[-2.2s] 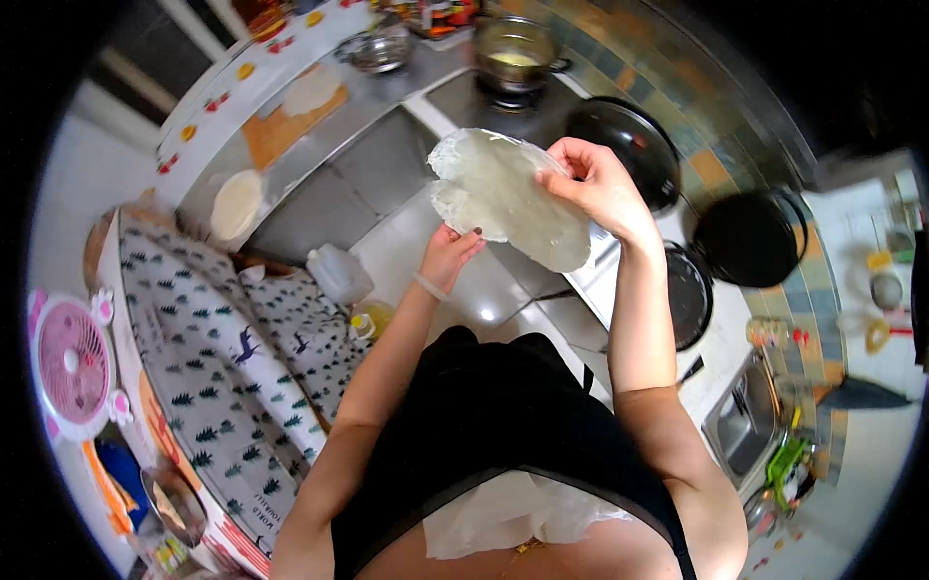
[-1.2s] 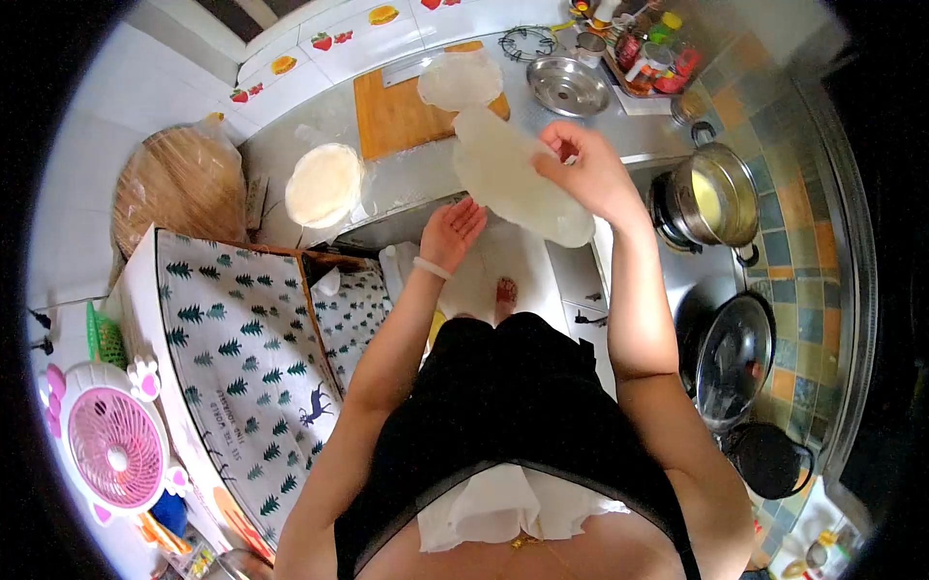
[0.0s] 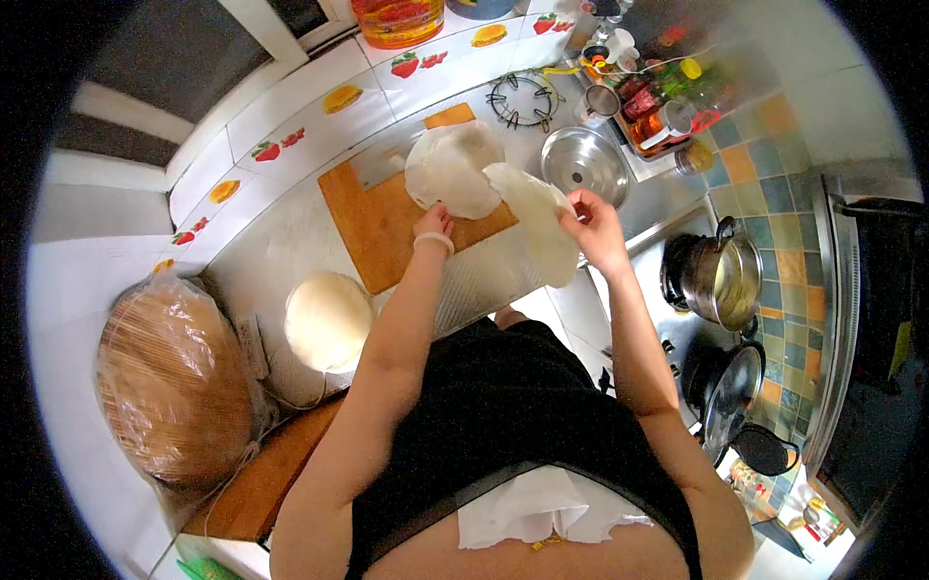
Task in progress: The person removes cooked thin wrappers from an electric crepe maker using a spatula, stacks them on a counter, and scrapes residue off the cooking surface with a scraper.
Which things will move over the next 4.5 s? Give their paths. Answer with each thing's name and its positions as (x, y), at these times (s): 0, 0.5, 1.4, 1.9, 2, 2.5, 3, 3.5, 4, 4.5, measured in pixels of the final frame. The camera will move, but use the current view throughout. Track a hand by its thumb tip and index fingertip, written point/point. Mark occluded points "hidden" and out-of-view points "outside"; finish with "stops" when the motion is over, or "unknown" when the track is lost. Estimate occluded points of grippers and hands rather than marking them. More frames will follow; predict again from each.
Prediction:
thin round white wrapper: (537, 217) (551, 200) (456, 155) (462, 168) stops
thin round white wrapper: (453, 170) (456, 146) (326, 241) (331, 271) (335, 284) (370, 343) (383, 348) (346, 360) (325, 326) (312, 333)
left hand: (440, 204)/(441, 205) (439, 151)/(443, 147) (301, 248)/(309, 235) (305, 289)/(309, 277) (304, 302)/(310, 285) (365, 379)/(360, 356) (380, 394)/(377, 399) (346, 399)/(343, 398) (321, 362)/(310, 368) (326, 374)/(313, 376)
right hand: (560, 213)/(563, 212) (577, 186)/(579, 184) (466, 192)/(463, 181) (405, 238)/(405, 218) (384, 220)/(375, 225) (361, 282)/(360, 288) (376, 303)/(377, 303) (333, 318)/(339, 318) (309, 297)/(304, 287) (327, 292)/(311, 286)

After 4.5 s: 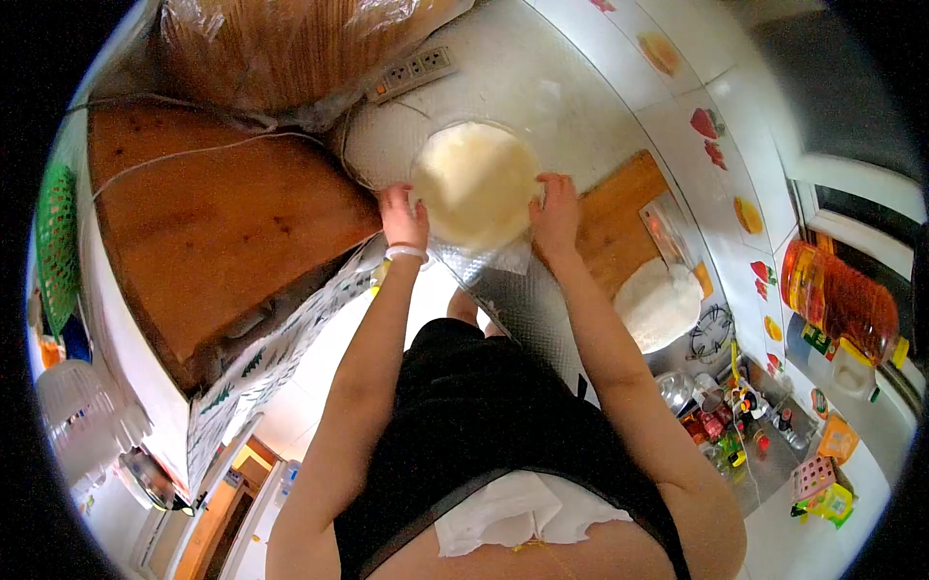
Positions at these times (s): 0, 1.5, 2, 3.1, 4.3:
stack of wrappers on plastic sheet: (475, 186) (475, 186) (475, 186) (475, 186) (636, 242)
left hand: (417, 204)/(409, 189) (416, 257)/(414, 253) (420, 235)/(417, 236) (448, 222)/(437, 207) (588, 246)/(597, 217)
right hand: (535, 200)/(541, 179) (520, 269)/(523, 266) (540, 208)/(552, 203) (512, 168)/(527, 161) (683, 254)/(698, 248)

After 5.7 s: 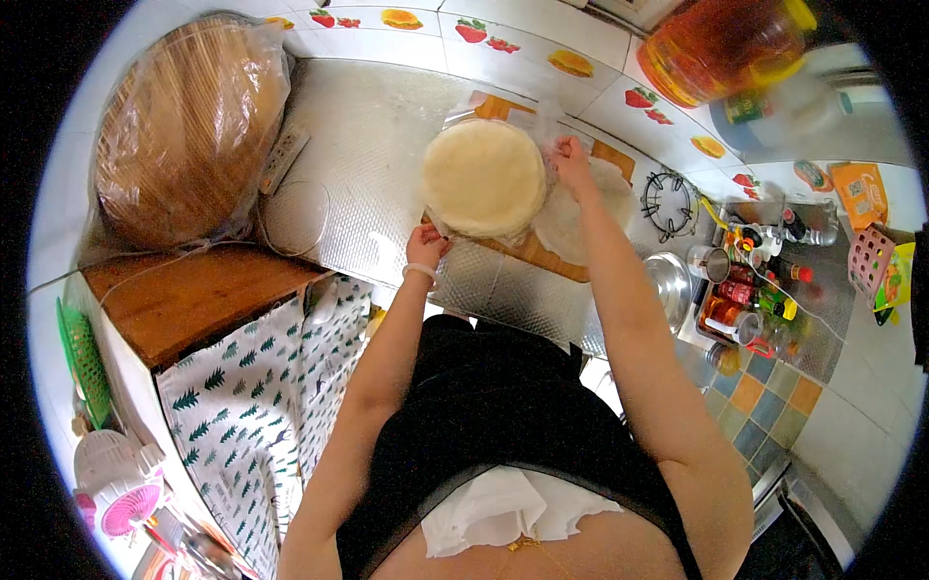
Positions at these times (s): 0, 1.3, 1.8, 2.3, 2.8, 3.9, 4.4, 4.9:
black scraper with wooden handle: hidden hidden (477, 566) (477, 566) (477, 566) (481, 568) (488, 559) (502, 567)
small white wrapper scrap: hidden (360, 345) (345, 458) (392, 528) (401, 551) (466, 574) hidden hidden
left hand: (444, 239)/(435, 225) (364, 350)/(345, 338) (347, 460)/(334, 456) (392, 531)/(388, 531) (402, 553)/(401, 553) (471, 574)/(472, 574) (487, 573)/(491, 572) (482, 573)/(487, 571)
right hand: (548, 155)/(555, 141) (397, 293)/(389, 279) (334, 450)/(323, 446) (364, 531)/(363, 533) (380, 559)/(382, 561) (460, 573)/(461, 575) (474, 568)/(483, 570) outside

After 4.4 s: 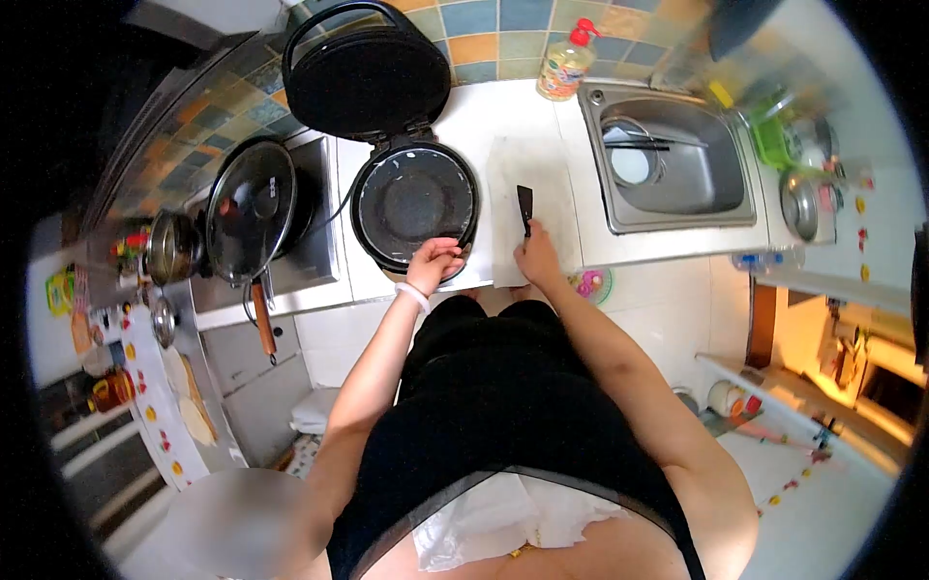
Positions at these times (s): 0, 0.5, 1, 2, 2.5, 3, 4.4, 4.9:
black scraper with wooden handle: (525, 215) (473, 207) (462, 185) (446, 169) (407, 171) (390, 192) (418, 187) (457, 181)
left hand: (449, 255)/(454, 241) (454, 265)/(452, 252) (438, 261)/(435, 246) (417, 263)/(415, 248) (413, 268)/(410, 254) (401, 274)/(398, 261) (395, 266)/(390, 251) (404, 259)/(402, 245)
right hand: (522, 248)/(532, 223) (495, 230)/(480, 211) (476, 208)/(470, 190) (464, 186)/(443, 169) (423, 186)/(406, 173) (402, 206)/(389, 191) (430, 201)/(418, 183) (466, 202)/(450, 179)

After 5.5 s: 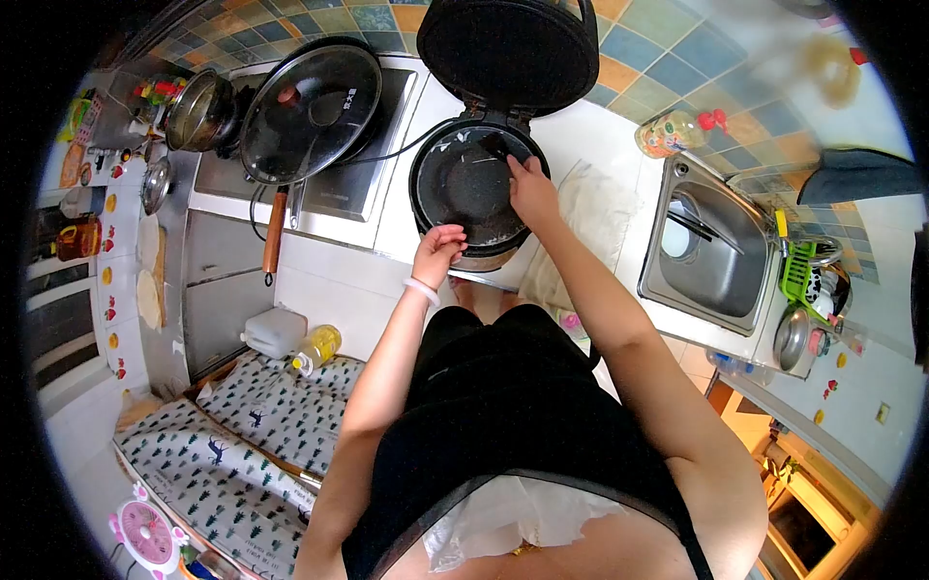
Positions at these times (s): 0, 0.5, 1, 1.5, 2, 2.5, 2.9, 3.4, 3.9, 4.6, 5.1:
black scraper with wooden handle: (509, 157) (512, 183) (486, 156) (474, 152) (446, 191) (461, 160) (449, 212) (448, 202) (455, 224) (440, 236) (467, 209)
left hand: (455, 243)/(460, 229) (458, 237)/(463, 223) (443, 241)/(447, 226) (435, 239)/(437, 225) (429, 240)/(432, 225) unknown
right hand: (516, 182)/(512, 158) (526, 210)/(523, 181) (496, 176)/(496, 159) (478, 173)/(483, 155) (457, 207)/(458, 193) (461, 182)/(466, 168) (462, 221)/(456, 206) (462, 219)/(457, 204) (463, 231)/(466, 220) (447, 243)/(452, 232) (479, 220)/(474, 204)

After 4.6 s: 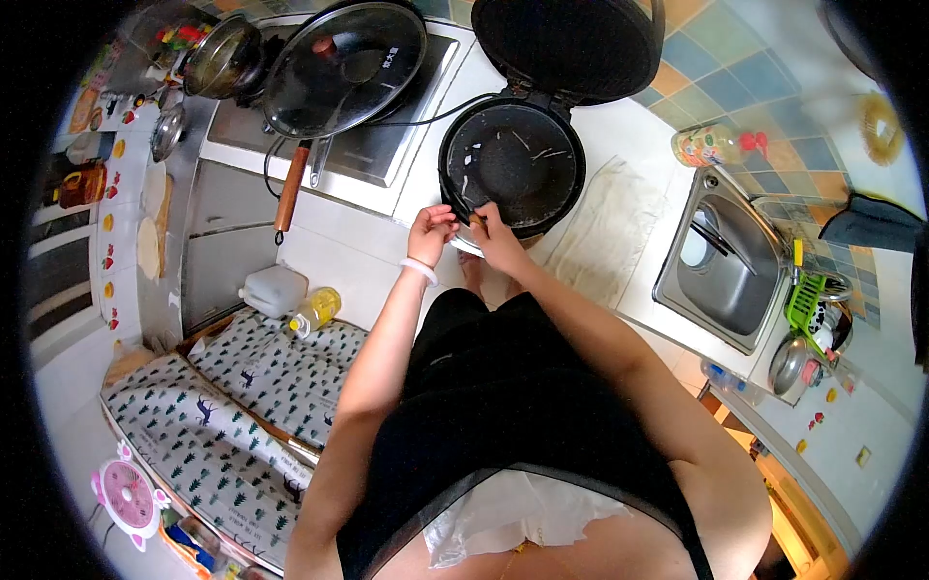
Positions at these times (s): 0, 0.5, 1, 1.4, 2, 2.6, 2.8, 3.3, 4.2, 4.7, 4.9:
black scraper with wooden handle: (467, 212) (501, 189) (506, 211) (503, 214) (516, 220) (532, 222) (525, 219) (581, 201) (589, 191) (558, 208) (552, 211)
small white wrapper scrap: hidden hidden hidden hidden hidden (465, 253) (478, 266) (511, 276) (505, 261) hidden hidden
left hand: (446, 225)/(448, 209) (446, 226)/(446, 208) (452, 232)/(448, 214) (451, 236)/(447, 217) (446, 226)/(444, 208) (470, 253)/(465, 236) (483, 270)/(476, 252) (509, 281)/(501, 260) (509, 265)/(502, 245) stops
right hand: (474, 220)/(481, 209) (512, 201)/(510, 184) (524, 224)/(515, 209) (520, 224)/(511, 209) (528, 230)/(521, 216) (552, 226)/(541, 215) (550, 226)/(537, 214) (601, 207)/(591, 196) (602, 188)/(595, 185) (573, 203)/(566, 198) (567, 208)/(561, 202)

